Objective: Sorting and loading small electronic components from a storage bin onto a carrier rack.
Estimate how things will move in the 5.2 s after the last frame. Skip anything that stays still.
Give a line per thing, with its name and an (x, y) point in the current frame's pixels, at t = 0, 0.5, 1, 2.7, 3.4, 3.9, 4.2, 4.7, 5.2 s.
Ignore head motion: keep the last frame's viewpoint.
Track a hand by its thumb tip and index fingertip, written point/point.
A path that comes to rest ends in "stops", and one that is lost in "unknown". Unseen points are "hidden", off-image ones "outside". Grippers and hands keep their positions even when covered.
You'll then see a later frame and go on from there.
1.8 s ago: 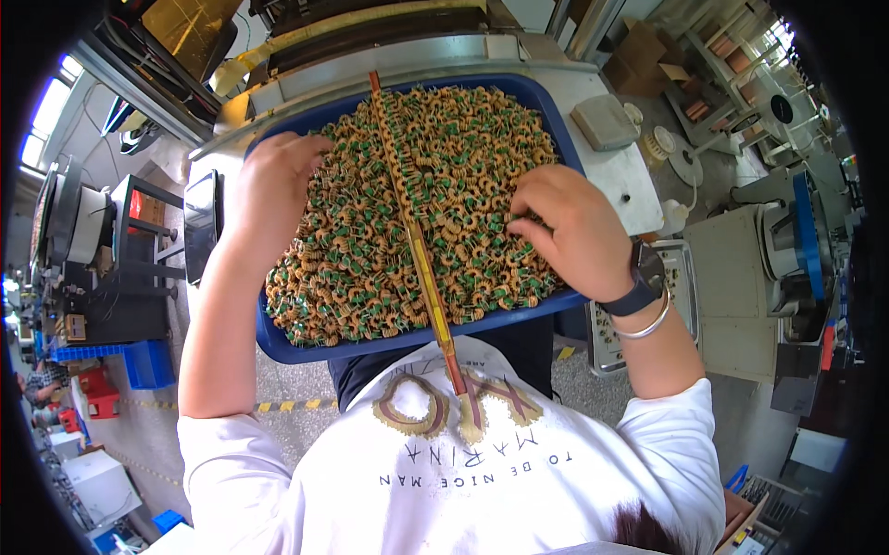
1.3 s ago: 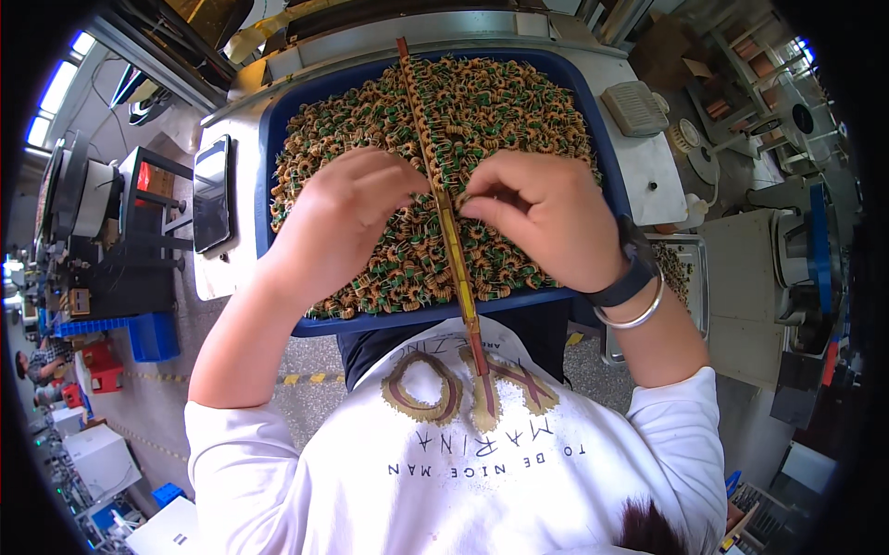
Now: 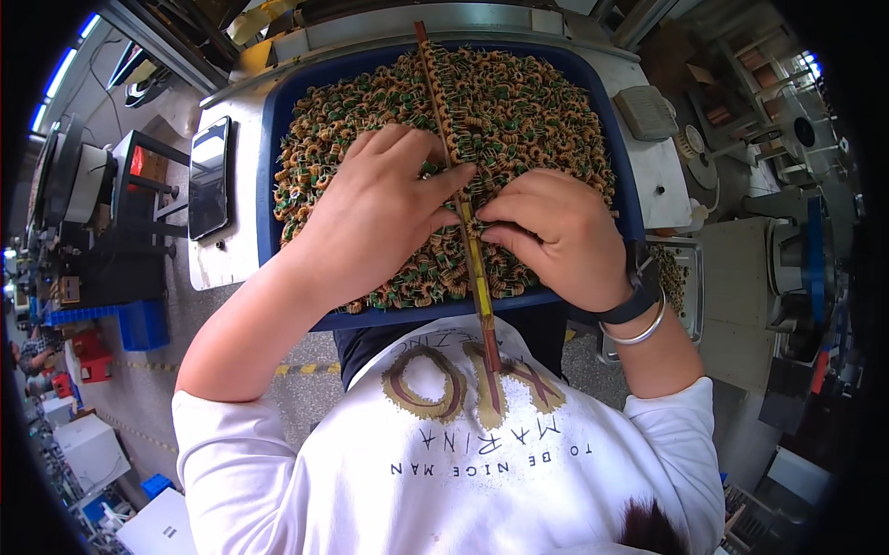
long brown carrier rack strip: (463, 191) (460, 199) (460, 199) (459, 200) (463, 200) (463, 200) (463, 200) (466, 207) (468, 212)
small wire-wound toroid coil: hidden (498, 177) (526, 205) hidden hidden hidden hidden hidden hidden
small wire-wound toroid coil: hidden hidden hidden hidden hidden (539, 178) (492, 264) (481, 278) hidden
small wire-wound toroid coil: hidden hidden hidden hidden hidden hidden (334, 159) (403, 224) (476, 297)
left hand: (438, 213)/(467, 162) (431, 217)/(438, 172) (418, 232)/(424, 219) (448, 266)/(477, 200) (358, 145)/(372, 117) (354, 123)/(377, 93) (366, 151)/(387, 121) (436, 277)/(455, 253) (455, 308)/(464, 267)
right hand: (495, 236)/(497, 215) (514, 209)/(515, 188) (529, 217)/(529, 200) (494, 273)/(496, 251) (554, 173)/(551, 152) (552, 186)/(553, 174) (515, 262)/(515, 246) (498, 283)/(503, 270) (491, 305)/(494, 282)

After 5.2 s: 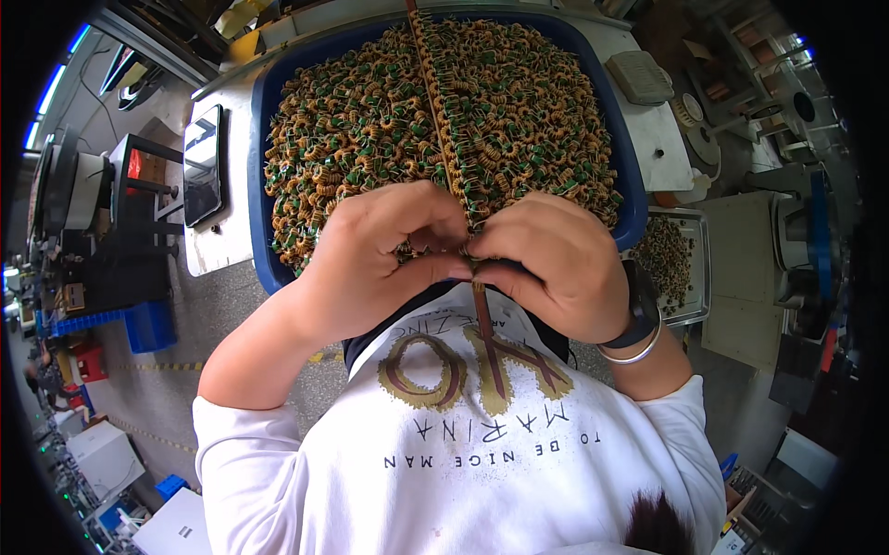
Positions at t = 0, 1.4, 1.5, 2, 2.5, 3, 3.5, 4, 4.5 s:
small wire-wound toroid coil: hidden (512, 194) (514, 197) (529, 167) (483, 277) (482, 271) hidden hidden hidden
left hand: (449, 272)/(456, 227) (365, 148)/(376, 97) (368, 150)/(380, 106) (393, 190)/(417, 151) (448, 271)/(485, 225) (449, 268)/(482, 221) (446, 248)/(470, 179) stops
right hand: (485, 267)/(487, 240) (532, 211)/(526, 192) (534, 211)/(527, 192) (547, 178)/(551, 167) (507, 283)/(501, 270) (501, 277)/(501, 260) (503, 235)/(503, 225) (498, 243)/(492, 225) (516, 249)/(516, 231)

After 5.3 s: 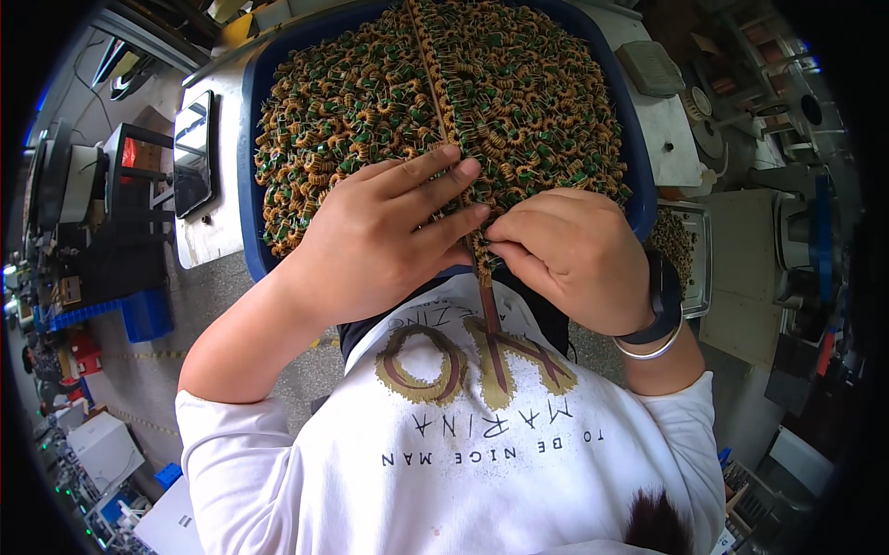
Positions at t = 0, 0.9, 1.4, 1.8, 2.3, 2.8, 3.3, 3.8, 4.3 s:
long brown carrier rack strip: (454, 155) (450, 157) (448, 145) (442, 133) (442, 133) (442, 133) (442, 133) (442, 133) (422, 150)
long carrier rack strip with yellow tape: hidden hidden hidden outside outside outside (484, 39) (636, 125) (629, 125)
left hand: (454, 260)/(481, 208) (458, 257)/(484, 208) (453, 254)/(485, 208) (340, 92)/(341, 26) outside outside outside (435, 244)/(464, 195) (470, 318)/(477, 288)
right hand: (507, 250)/(506, 235) (519, 265)/(519, 245) (502, 275)/(505, 257) (569, 108)/(569, 93) outside outside (648, 220)/(656, 212) (645, 286)/(629, 288) (648, 281)/(613, 261)

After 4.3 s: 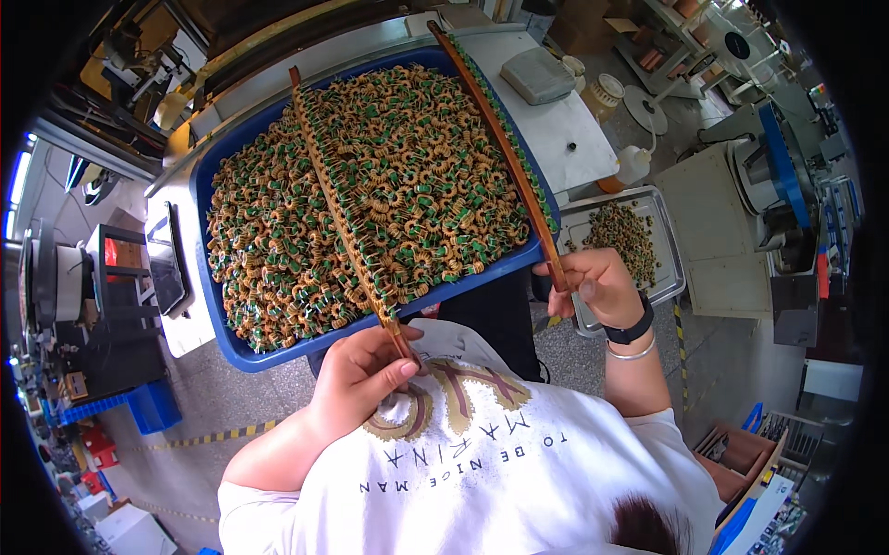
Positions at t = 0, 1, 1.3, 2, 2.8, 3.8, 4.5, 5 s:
long brown carrier rack strip: (340, 225) (315, 57) (302, 36) (301, 39) (292, 39) (283, 40) (307, 16) (307, 16)
left hand: (410, 362)/(415, 334) (175, 135)/(182, 124) (177, 100)/(181, 99) (185, 97)/(186, 97) (185, 99)/(184, 98) (188, 99)/(185, 98) (301, 107)/(305, 92) (371, 182)/(400, 141)
right hand: (575, 285)/(543, 276) outside/(472, 3) outside outside outside outside/(391, 5) (578, 78)/(564, 84) (572, 283)/(557, 273)

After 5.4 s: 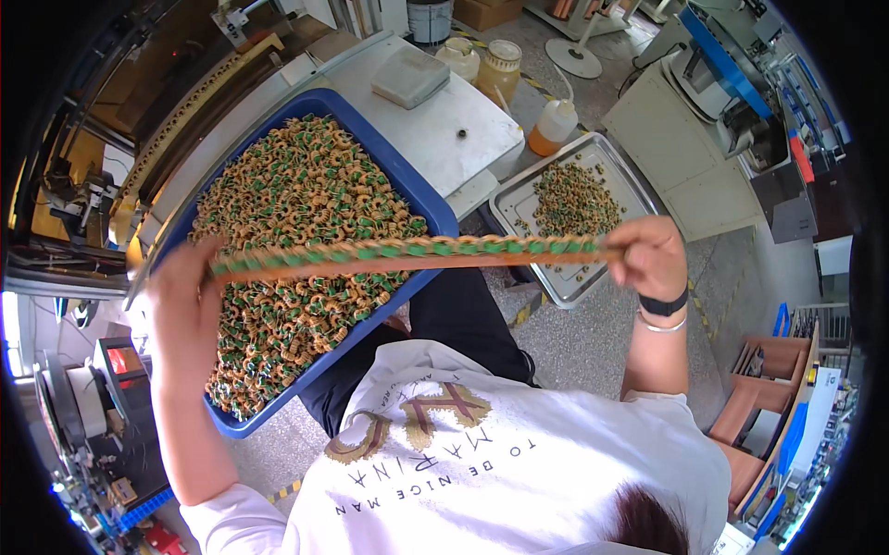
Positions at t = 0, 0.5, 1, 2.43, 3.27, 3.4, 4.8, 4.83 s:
long carrier rack strip with yellow tape: (414, 254) (516, 257) (517, 243) (531, 222) (507, 236) (395, 205) (286, 267) (286, 267)
left hand: (222, 282)/(220, 240) (429, 346)/(440, 347) (454, 310)/(459, 312) (487, 276)/(481, 280) (395, 387)/(411, 377) (395, 405)/(403, 383) (295, 410)/(283, 392) (259, 386)/(249, 368)
right hand: (632, 245)/(607, 240) (623, 191)/(601, 178) (532, 236)/(529, 243) (509, 260)/(506, 265) (611, 201)/(608, 205) (616, 179)/(605, 177) (306, 164)/(309, 154) (308, 161)/(311, 152)

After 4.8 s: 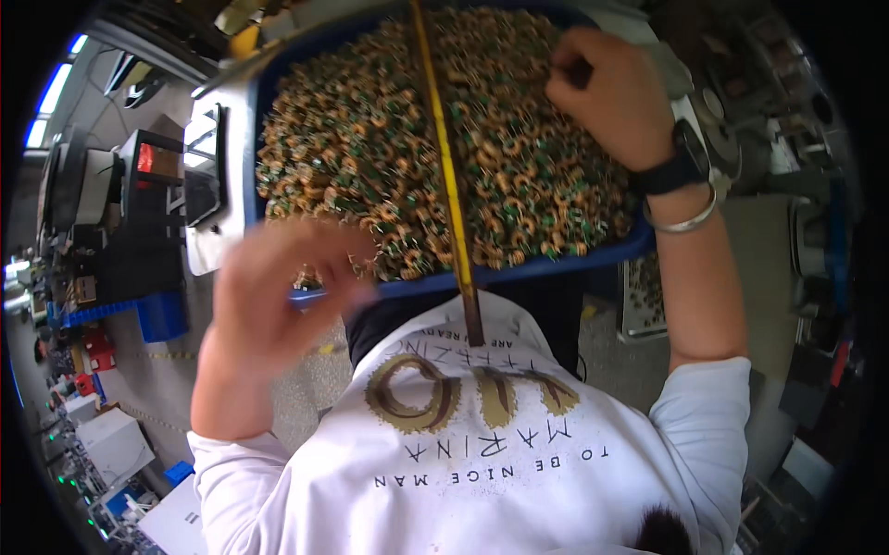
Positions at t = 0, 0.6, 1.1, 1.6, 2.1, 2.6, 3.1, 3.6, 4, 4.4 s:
small wire-wound toroid coil: hidden (513, 19) outside (408, 11) stops
small wire-wound toroid coil: hidden (373, 55) (378, 4) (388, 10) (398, 16) (407, 23) (409, 19) (409, 19) (409, 19) hidden
small wire-wound toroid coil: hidden hidden hidden hidden hidden hidden hidden hidden (522, 16) (420, 28)
left hand: (367, 271)/(369, 243) (364, 64)/(370, 50) (375, 13)/(382, 4) (393, 17)/(395, 9) (393, 11)/(393, 3) (394, 36)/(405, 16) (357, 37)/(361, 18) (353, 60)/(354, 51) (354, 42)/(360, 27) (381, 46)/(384, 27)
right hand: (554, 71)/(562, 66) (523, 22)/(517, 21) (430, 1)/(429, 1) (423, 16)/(425, 9) (417, 16)/(422, 4) (423, 35)/(428, 27) outside (529, 12)/(537, 9) (519, 21)/(526, 13) (433, 31)/(433, 23)

